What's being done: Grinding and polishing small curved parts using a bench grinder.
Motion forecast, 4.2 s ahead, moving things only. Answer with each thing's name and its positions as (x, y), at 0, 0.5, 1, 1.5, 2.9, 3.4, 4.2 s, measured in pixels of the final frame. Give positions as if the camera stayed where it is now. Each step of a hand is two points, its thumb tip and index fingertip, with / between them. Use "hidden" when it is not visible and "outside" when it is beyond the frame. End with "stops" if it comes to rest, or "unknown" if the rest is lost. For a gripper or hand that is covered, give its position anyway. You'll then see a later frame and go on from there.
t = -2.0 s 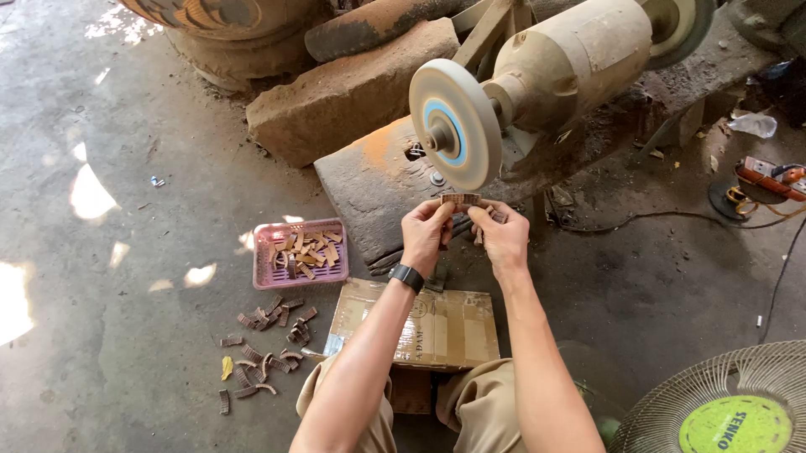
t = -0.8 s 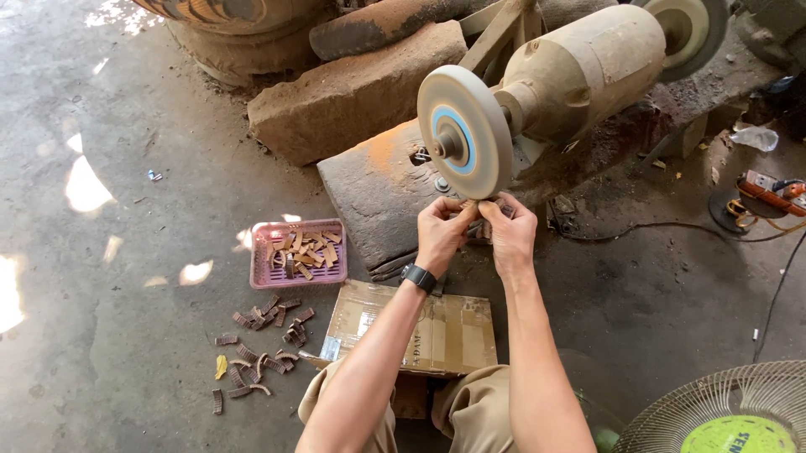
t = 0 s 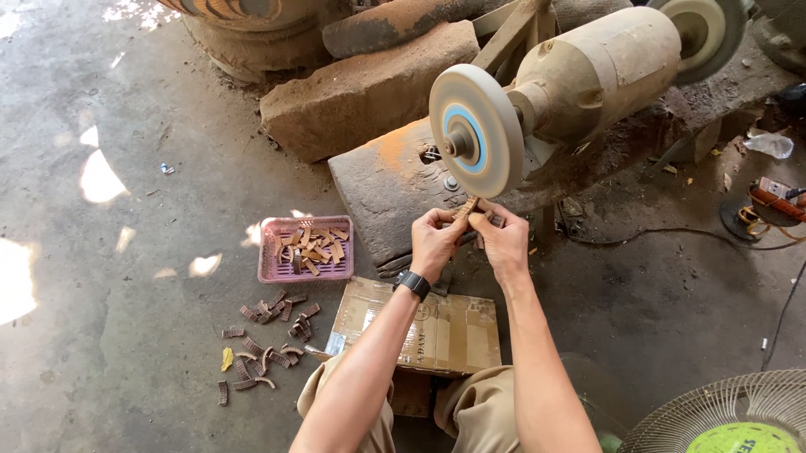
bunch of small curved brown parts: (474, 216) (478, 216) (457, 246) (496, 227) (466, 223) (481, 223) (497, 219)
left hand: (465, 214)/(459, 219) (469, 219)/(464, 220) (438, 205)/(458, 221) (483, 236)/(479, 230) (454, 206)/(452, 209) (462, 211)/(456, 214) (484, 202)/(477, 206)
right hand: (472, 214)/(472, 199) (476, 210)/(475, 205) (455, 245)/(461, 237) (492, 215)/(493, 212) (471, 200)/(470, 195) (476, 214)/(478, 193) (495, 208)/(496, 191)

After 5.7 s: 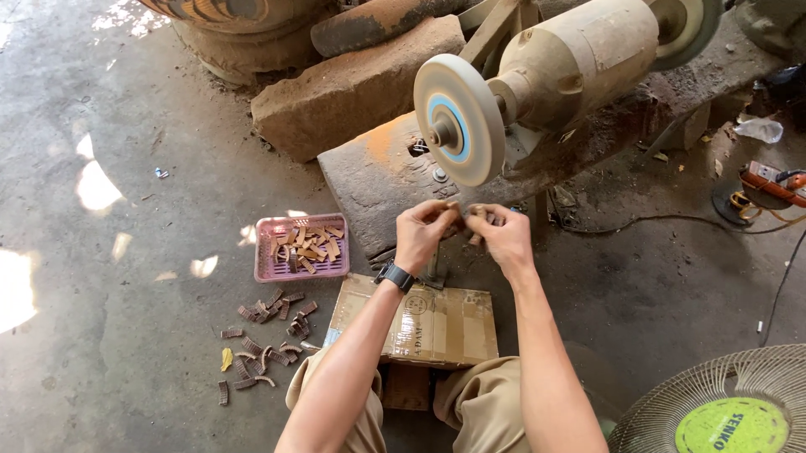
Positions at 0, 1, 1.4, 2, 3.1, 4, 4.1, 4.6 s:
bunch of small curved brown parts: (474, 224) (455, 215) (471, 215) (467, 215) (366, 268) (283, 274) (292, 260) (289, 241)
left hand: (452, 211)/(454, 205) (437, 212)/(432, 206) (462, 201)/(460, 204) (458, 207)/(456, 207) (365, 236)/(374, 229) (284, 250)/(300, 238) (283, 248)/(305, 233) (325, 342)/(323, 342)
right hand: (468, 220)/(468, 210) (456, 206)/(456, 200) (473, 204)/(471, 192) (469, 207)/(468, 194) (385, 239)/(380, 236) (321, 304)/(320, 292) (328, 307)/(328, 294) (334, 318)/(335, 303)

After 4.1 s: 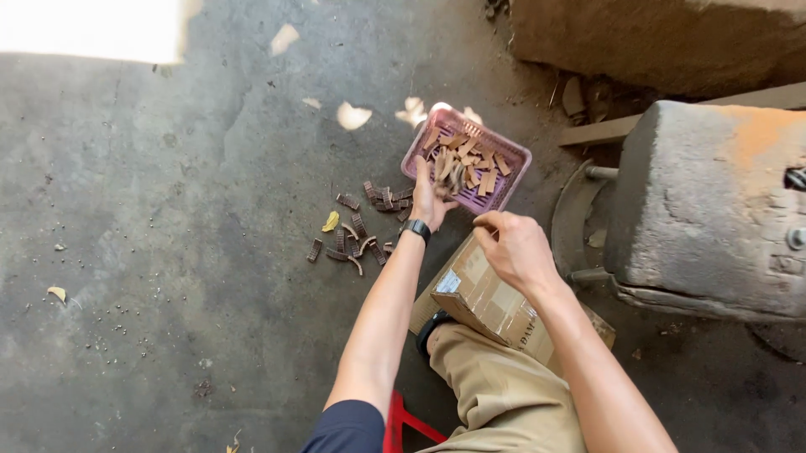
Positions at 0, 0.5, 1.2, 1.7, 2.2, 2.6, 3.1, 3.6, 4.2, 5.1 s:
bunch of small curved brown parts: (447, 174) (470, 205) stops
bunch of small curved dark brown parts: hidden (391, 260) (402, 245) (412, 247) (416, 236) (422, 240) (445, 231) (510, 244) (554, 251) (594, 244)
small curved ribbed brown part: hidden hidden hidden hidden hidden hidden hidden (543, 221) (611, 243) (633, 250)
left hand: (420, 160)/(438, 158) (392, 263)/(388, 262) (400, 254)/(399, 234) (419, 253)/(419, 249) (419, 240)/(413, 230) (424, 248)/(420, 238) (446, 227)/(450, 220) (511, 222)/(532, 217) (575, 230)/(569, 234) (625, 242)/(620, 246)
right hand: (478, 230)/(477, 220) (470, 243)/(470, 231) (454, 227)/(453, 215) (445, 226)/(444, 216) (444, 223)/(443, 212) (455, 223)/(453, 210) (477, 226)/(482, 207) (546, 219)/(538, 219) (621, 245)/(619, 238) (658, 251)/(658, 245)

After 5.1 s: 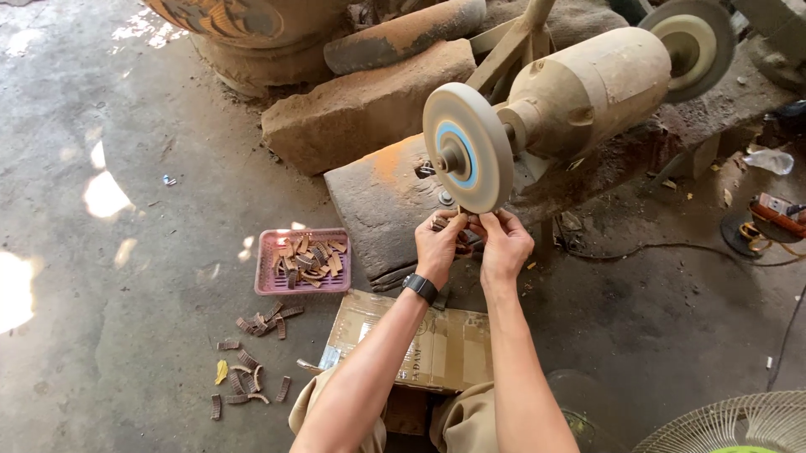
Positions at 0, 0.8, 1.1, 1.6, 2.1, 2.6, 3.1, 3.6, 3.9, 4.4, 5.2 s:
bunch of small curved dark brown parts: (442, 225) (440, 216) (449, 213) (446, 218) (439, 221) (443, 221) (441, 220) (436, 218) (419, 219) (443, 216) (441, 217)
small curved ribbed brown part: (471, 216) (464, 206) (482, 208) (479, 209) (471, 204) (474, 206) (472, 216) (466, 207) (452, 203) (472, 208) (473, 210)
left hand: (461, 214)/(462, 218) (456, 214)/(448, 207) (477, 207)/(476, 210) (472, 212)/(467, 216) (463, 217)/(455, 220) (467, 218)/(456, 219) (465, 217)/(465, 216) (458, 207)/(456, 206) (440, 211)/(437, 208) (469, 211)/(461, 213) (469, 213)/(462, 213)
right hand: (486, 209)/(487, 204) (476, 203)/(472, 201) (488, 209)/(484, 192) (484, 215)/(479, 193) (475, 219)/(474, 199) (477, 216)/(472, 202) (482, 220)/(483, 206) (481, 204)/(481, 198) (463, 206)/(459, 202) (479, 213)/(474, 197) (482, 214)/(478, 198)

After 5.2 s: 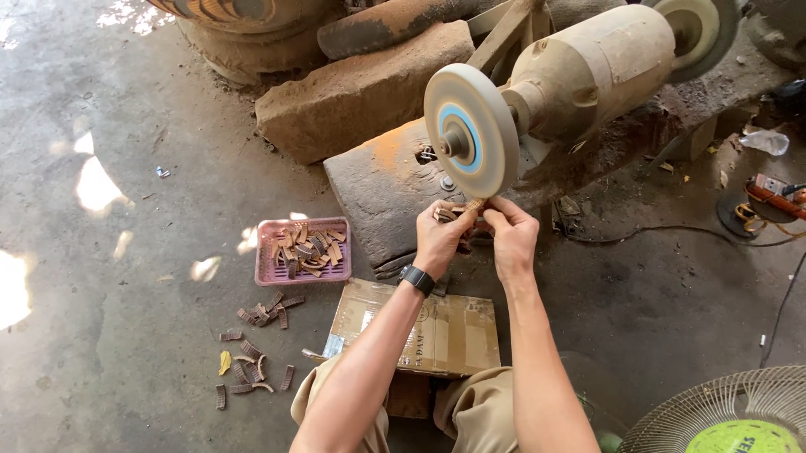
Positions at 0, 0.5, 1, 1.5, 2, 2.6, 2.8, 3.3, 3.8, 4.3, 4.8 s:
bunch of small curved dark brown parts: (446, 214) (442, 246) (448, 251) (443, 225) (449, 217) (428, 218) (426, 221) (443, 212) (447, 207) (445, 207) (441, 215)
small curved ribbed brown part: (479, 205) (511, 206) (513, 209) (514, 212) (512, 207) (488, 206) (489, 209) (503, 203) (505, 200) (510, 202) (494, 215)
left hand: (475, 208)/(467, 209) (466, 237)/(468, 226) (468, 258)/(483, 233) (463, 217)/(461, 212) (466, 201)/(464, 204) (447, 204)/(443, 207) (445, 210)/(436, 205) (469, 206)/(462, 210) (472, 200)/(467, 204) (475, 202)/(466, 208) (466, 211)/(467, 211)
right hand: (487, 209)/(483, 192) (500, 208)/(502, 207) (470, 242)/(467, 247) (498, 204)/(492, 203) (491, 198)/(489, 195) (466, 197)/(463, 197) (468, 199)/(463, 200) (486, 203)/(477, 193) (486, 198)/(479, 195) (491, 199)/(483, 192) (475, 217)/(474, 207)

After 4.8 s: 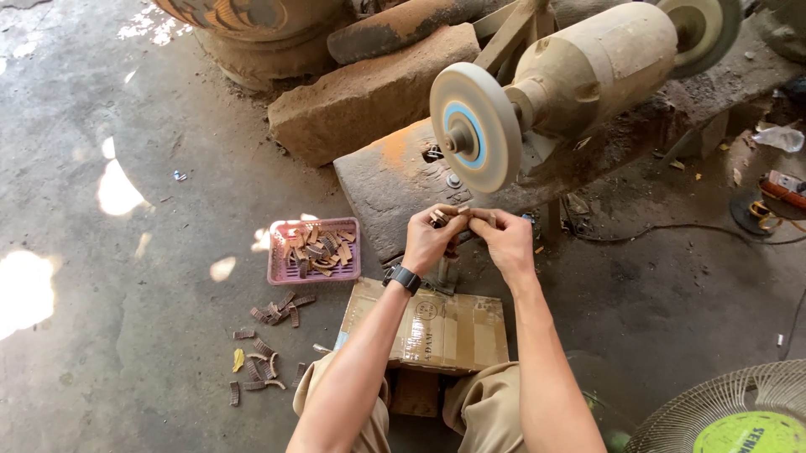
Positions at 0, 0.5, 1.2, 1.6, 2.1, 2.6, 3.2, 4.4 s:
bunch of small curved dark brown parts: (440, 219) (451, 216) (451, 214) (447, 214) (448, 213) (446, 237) (446, 228) (426, 218)
small curved ribbed brown part: (491, 218) (512, 209) (508, 203) (501, 206) (503, 206) (513, 210) (515, 216) (485, 209)
left hand: (464, 214)/(465, 215) (473, 206)/(470, 208) (476, 207)/(471, 212) (473, 207)/(466, 212) (475, 210)/(467, 212) (471, 241)/(464, 220) (468, 220)/(467, 219) (442, 207)/(435, 199)
right hand: (473, 221)/(472, 211) (491, 199)/(490, 193) (490, 203)/(480, 200) (484, 206)/(476, 193) (486, 206)/(480, 191) (488, 209)/(490, 212) (487, 208)/(486, 207) (460, 203)/(460, 203)

